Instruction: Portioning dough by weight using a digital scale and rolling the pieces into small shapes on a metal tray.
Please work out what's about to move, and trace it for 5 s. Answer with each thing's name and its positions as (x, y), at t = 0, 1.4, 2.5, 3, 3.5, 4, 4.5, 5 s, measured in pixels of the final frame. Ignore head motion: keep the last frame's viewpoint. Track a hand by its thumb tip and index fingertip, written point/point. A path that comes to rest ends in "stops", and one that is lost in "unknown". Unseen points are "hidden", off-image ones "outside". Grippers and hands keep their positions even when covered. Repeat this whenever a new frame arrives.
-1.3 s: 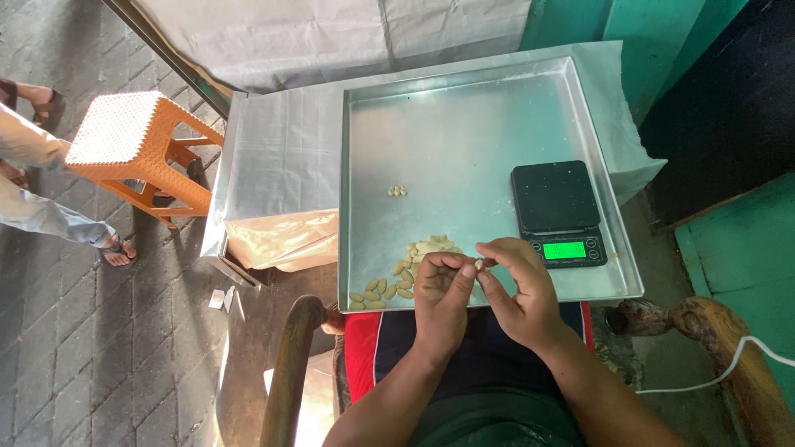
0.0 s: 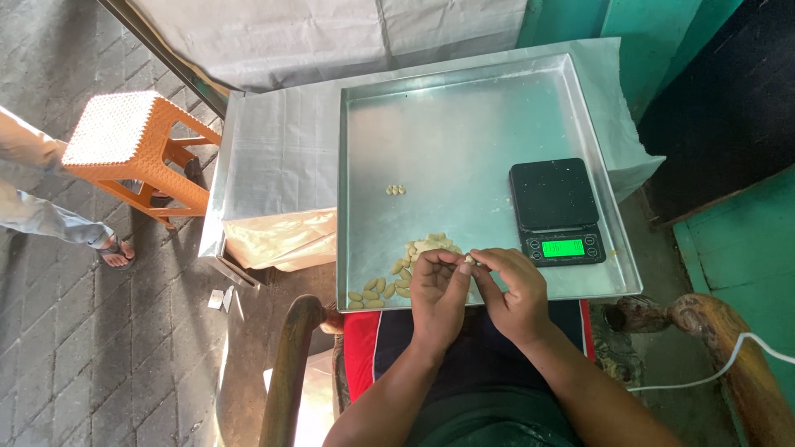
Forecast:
small shaped dough piece: (470, 260) (402, 189) stops
pale dough portion: hidden hidden hidden hidden (453, 250) (561, 199) stops
left hand: (465, 265)/(456, 261) (384, 238)/(383, 233) (395, 239)/(394, 233) (454, 272)/(435, 224) (451, 261)/(447, 239) (457, 257)/(447, 238) stops
right hand: (472, 265)/(471, 252) (407, 195)/(412, 192) (412, 194)/(412, 187) (448, 243)/(444, 237) (454, 257)/(447, 249) (560, 205)/(560, 197) (587, 191)/(591, 184) (582, 191)/(587, 184)

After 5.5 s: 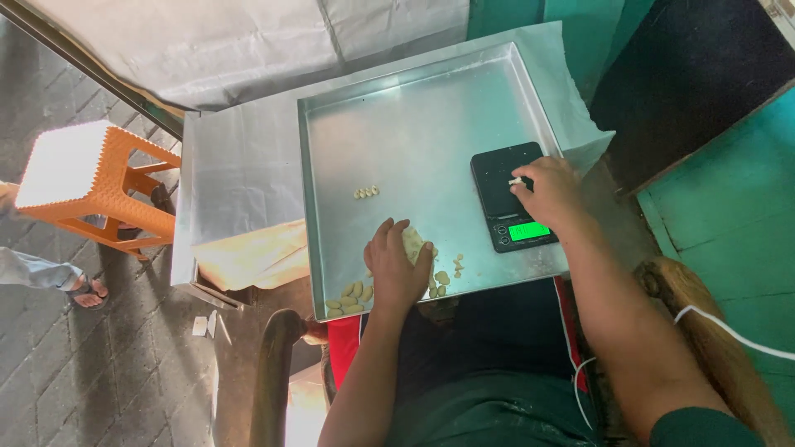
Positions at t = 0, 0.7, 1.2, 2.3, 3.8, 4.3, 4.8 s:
pale dough portion: (515, 181) (451, 235) (508, 185) (508, 185) (459, 232) (468, 234) (465, 242)
small pale dough bit: hidden hidden hidden hidden (427, 242) (409, 245) (409, 249)
left hand: (430, 247)/(408, 223) (447, 236)/(450, 234) (393, 249)/(395, 244) (422, 255)/(400, 232) (427, 242)/(429, 232) (407, 249)/(422, 231) (407, 248)/(421, 247)
right hand: (517, 184)/(515, 175) (457, 242)/(453, 238) (521, 171)/(522, 165) (531, 176)/(532, 170) (461, 237)/(456, 226) (474, 233)/(463, 228) (467, 243)/(458, 240)

